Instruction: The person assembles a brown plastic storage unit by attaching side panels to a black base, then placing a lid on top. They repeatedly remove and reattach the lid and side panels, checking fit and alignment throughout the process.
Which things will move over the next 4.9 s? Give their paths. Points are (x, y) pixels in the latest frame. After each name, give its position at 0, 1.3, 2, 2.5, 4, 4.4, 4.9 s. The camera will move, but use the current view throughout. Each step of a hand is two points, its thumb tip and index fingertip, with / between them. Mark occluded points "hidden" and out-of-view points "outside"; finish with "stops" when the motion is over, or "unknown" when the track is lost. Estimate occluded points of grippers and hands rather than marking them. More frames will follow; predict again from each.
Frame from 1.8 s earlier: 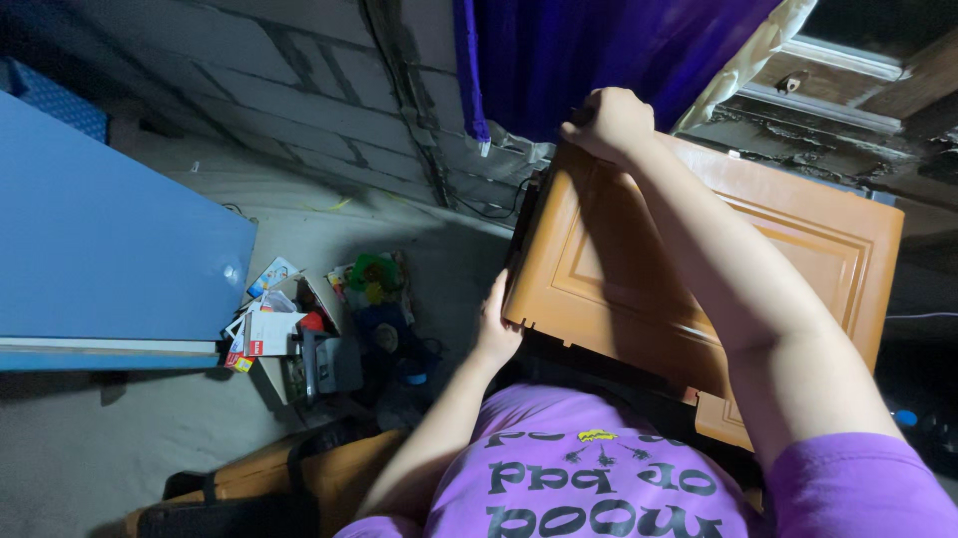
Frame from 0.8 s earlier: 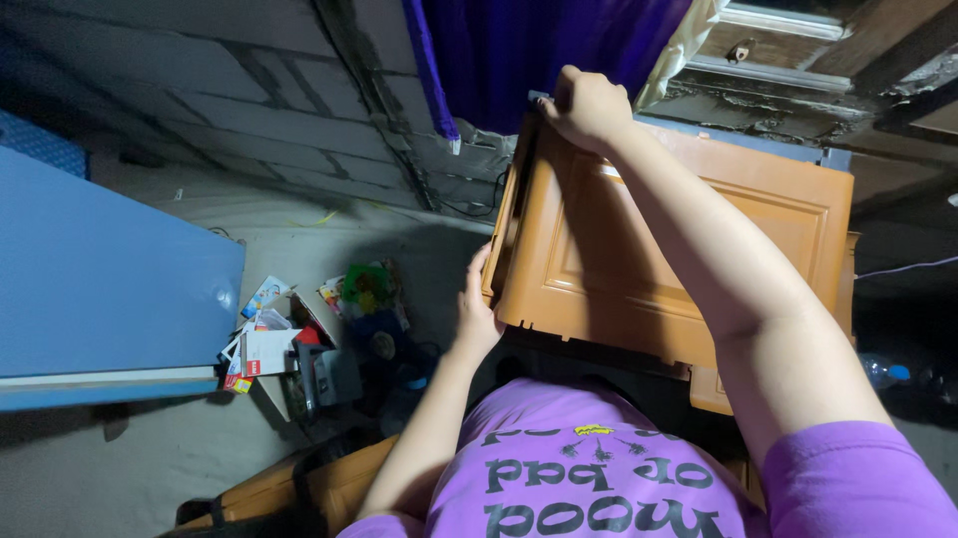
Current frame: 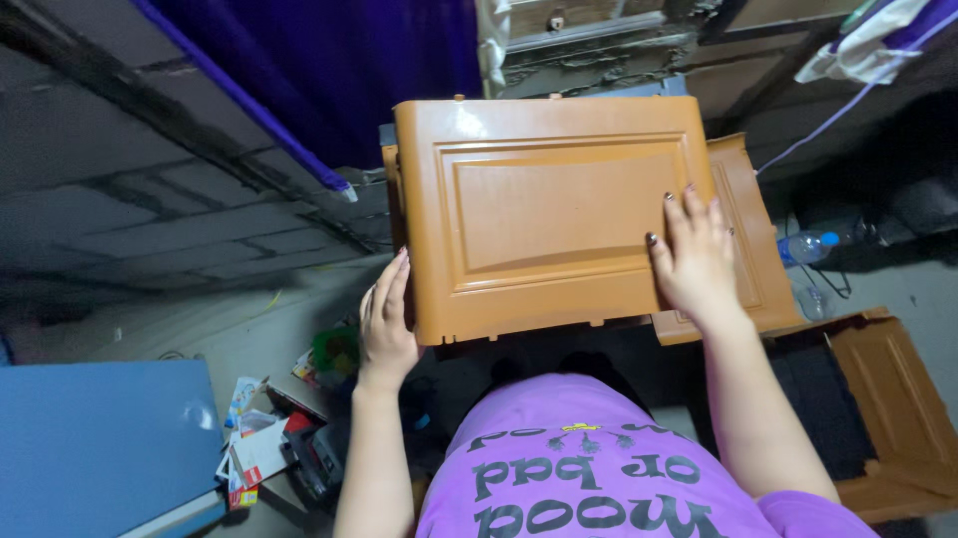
brown plastic panel with curved edges: (557, 214) (584, 205) (594, 210) (599, 202) stops
left hand: (424, 302)/(401, 263) (499, 310)/(490, 257) (542, 314)/(584, 257) (532, 305)/(563, 261) (539, 299)/(556, 271) stops
right hand: (652, 239)/(671, 196) (656, 292)/(634, 258) (661, 293)/(643, 262) (686, 297)/(678, 252) (738, 280)/(744, 253) (742, 272)/(742, 248) (740, 271)/(743, 248)

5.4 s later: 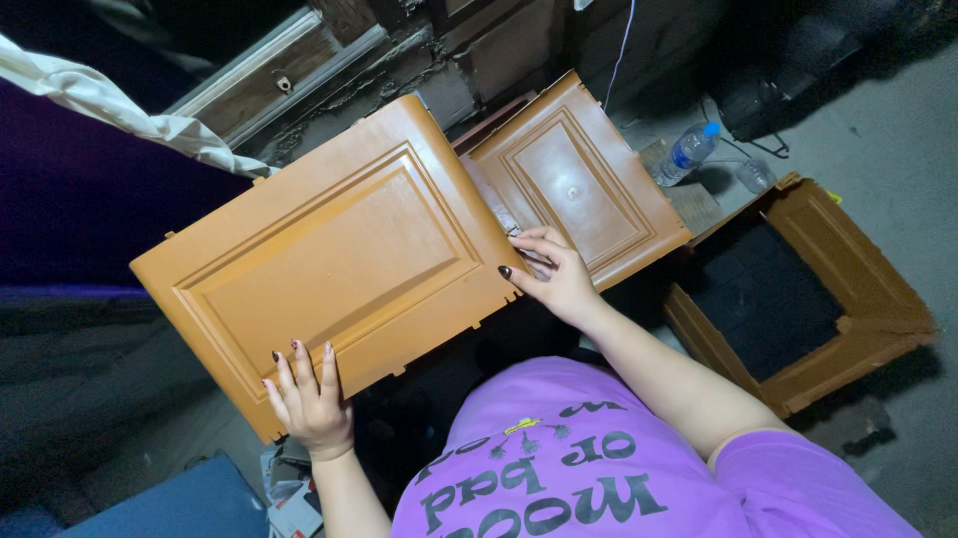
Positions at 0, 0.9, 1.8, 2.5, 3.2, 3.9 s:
left hand: (330, 375)/(327, 345) (328, 372)/(330, 342) (319, 400)/(319, 344) stops
right hand: (509, 274)/(508, 243) (509, 273)/(512, 245) (494, 249)/(504, 226) (436, 175)/(442, 144) (439, 186)/(455, 171) (434, 182)/(457, 164)

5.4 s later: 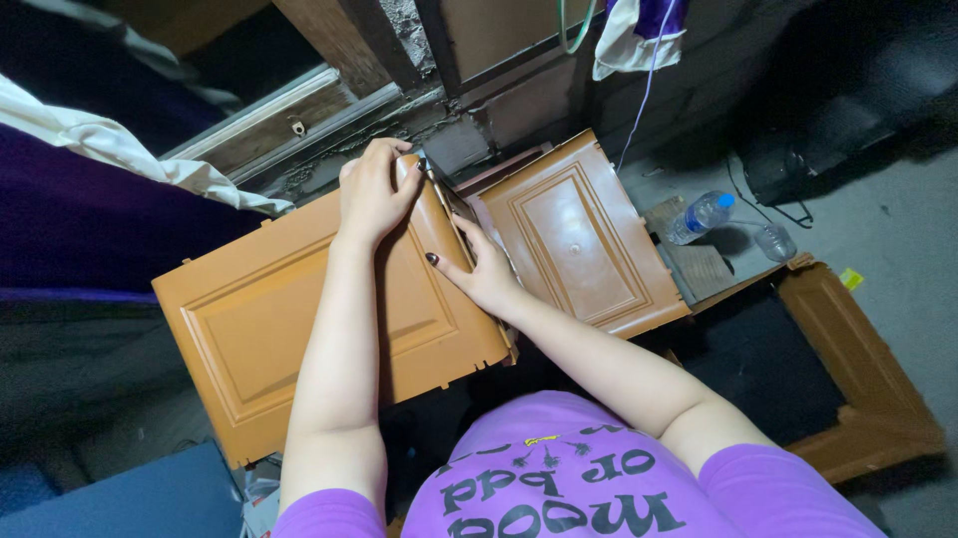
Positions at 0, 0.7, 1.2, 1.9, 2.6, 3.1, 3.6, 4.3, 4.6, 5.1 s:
brown plastic panel with curved edges: (329, 311) (329, 311) (330, 313) (330, 317) (320, 333) (300, 363) (269, 401) (259, 393) (254, 393) (239, 399)
left hand: (418, 170)/(404, 154) (426, 178)/(400, 176) (424, 175)/(411, 160) (417, 167)/(411, 155) (286, 398)/(237, 376) (264, 454)/(212, 452) (274, 457)/(223, 456) (273, 470)/(233, 459) (270, 478)/(227, 468) (266, 479)/(218, 472)
right hand: (435, 261)/(454, 215) (437, 263)/(454, 212) (440, 263)/(454, 214) (443, 246)/(449, 206) (399, 255)/(382, 218) (344, 399)/(313, 364) (297, 478)/(245, 447) (269, 468)/(214, 462) stops

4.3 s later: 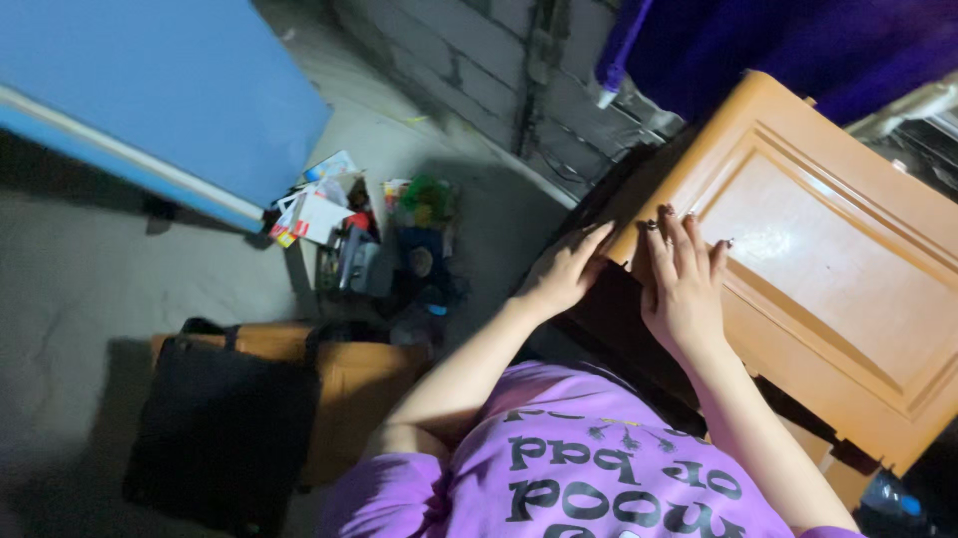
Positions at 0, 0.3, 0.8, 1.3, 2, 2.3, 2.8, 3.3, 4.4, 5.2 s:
brown plastic panel with curved edges: (808, 262) (823, 264) (810, 250) (806, 244) (808, 237) (815, 239) (810, 235) (819, 242) (815, 262) (817, 261)
brown plastic storage unit with black base: (621, 194) (632, 194) (625, 190) (621, 188) (617, 180) (620, 176) (618, 168) (625, 188) (627, 195) (624, 186)
left hand: (596, 262)/(610, 222) (588, 263)/(604, 223) (594, 263)/(609, 221) (601, 262)/(620, 213) (609, 269)/(601, 224) (607, 270)/(599, 224) (606, 254)/(606, 197) (620, 293)/(629, 233) (678, 255)/(663, 180) (680, 248)/(658, 181)
right hand: (653, 280)/(653, 226) (664, 287)/(661, 227) (656, 274)/(654, 219) (652, 281)/(650, 218) (650, 278)/(641, 220) (653, 278)/(641, 219) (645, 264)/(638, 210) (665, 295)/(657, 239) (729, 121)/(767, 123) (724, 118)/(750, 84)

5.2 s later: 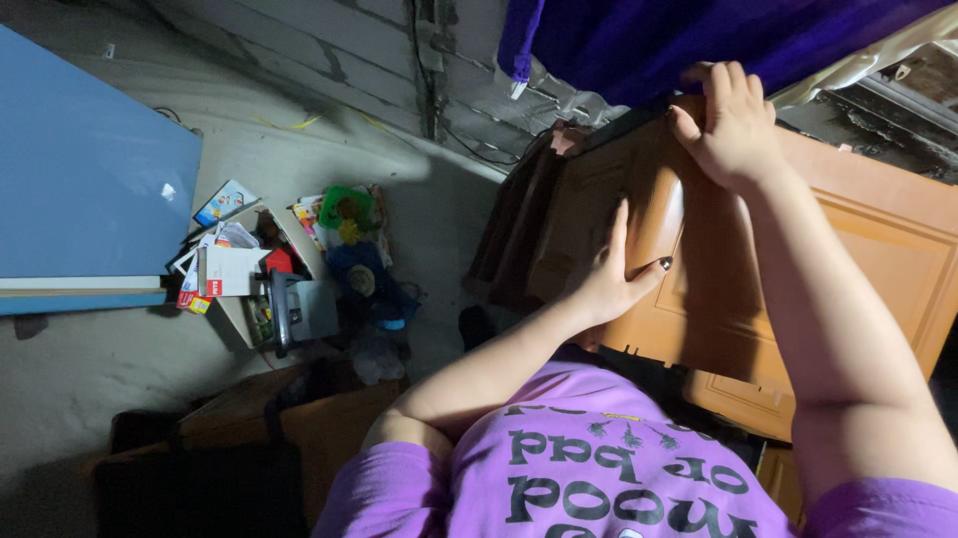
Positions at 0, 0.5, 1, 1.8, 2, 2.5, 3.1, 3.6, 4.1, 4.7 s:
brown plastic panel with curved edges: (808, 262) (804, 265) (797, 257) (747, 240) (752, 232) (817, 190) (809, 196) (760, 200) (762, 191) (781, 201)
brown plastic storage unit with black base: (587, 209) (604, 206) (762, 279) (724, 281) (725, 278) (768, 270) (745, 305) (701, 302) (705, 294) (719, 302)
left hand: (662, 267)/(621, 197) (602, 259)/(593, 226) (564, 339)/(549, 290) (591, 296)/(584, 275) (570, 301)/(564, 284) (561, 316)/(539, 333) (594, 293)/(580, 296) (592, 247)/(584, 243) (603, 230)/(593, 216) (599, 364)/(593, 318)
right hand: (676, 118)/(695, 75) (700, 129)/(724, 68) outside (802, 366)/(803, 366) (829, 363)/(834, 356) (917, 349)/(912, 334) (922, 314)/(904, 322) (852, 297)/(836, 305) (838, 341)/(831, 332) (787, 452)/(804, 421)

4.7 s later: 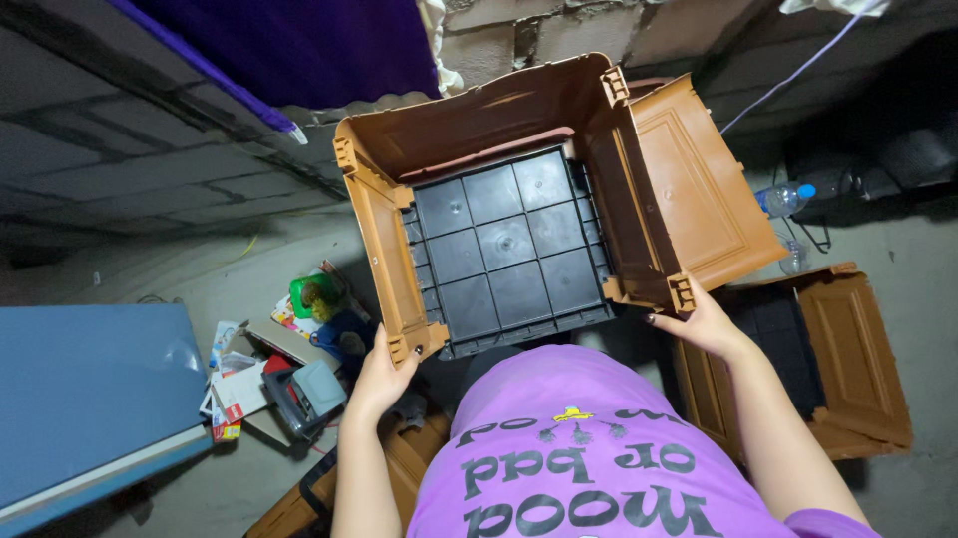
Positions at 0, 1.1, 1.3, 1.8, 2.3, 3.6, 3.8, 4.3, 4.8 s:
brown plastic panel with curved edges: (479, 120) (455, 123) (452, 121) (445, 130) (438, 169) (421, 278) (423, 277) (445, 272) (444, 278)
brown plastic storage unit with black base: (501, 232) (484, 235) (483, 228) (480, 238) (482, 259) (481, 268) (470, 254) (487, 235) (492, 230)
left hand: (416, 353)/(398, 316) (317, 263)/(276, 217) (328, 274)/(257, 238) (366, 297)/(346, 304) (348, 307)/(325, 310) (363, 364)/(318, 366) (374, 359)/(323, 357) (359, 384)/(328, 357) (446, 408)/(419, 387)
right hand: (656, 316)/(662, 277) (651, 150)/(663, 159) (653, 141)/(665, 152) (652, 138)/(663, 143) (637, 104)/(656, 105) (534, 238)/(585, 168) (536, 209)/(572, 136) (557, 150)/(568, 79) (549, 101)/(543, 70)

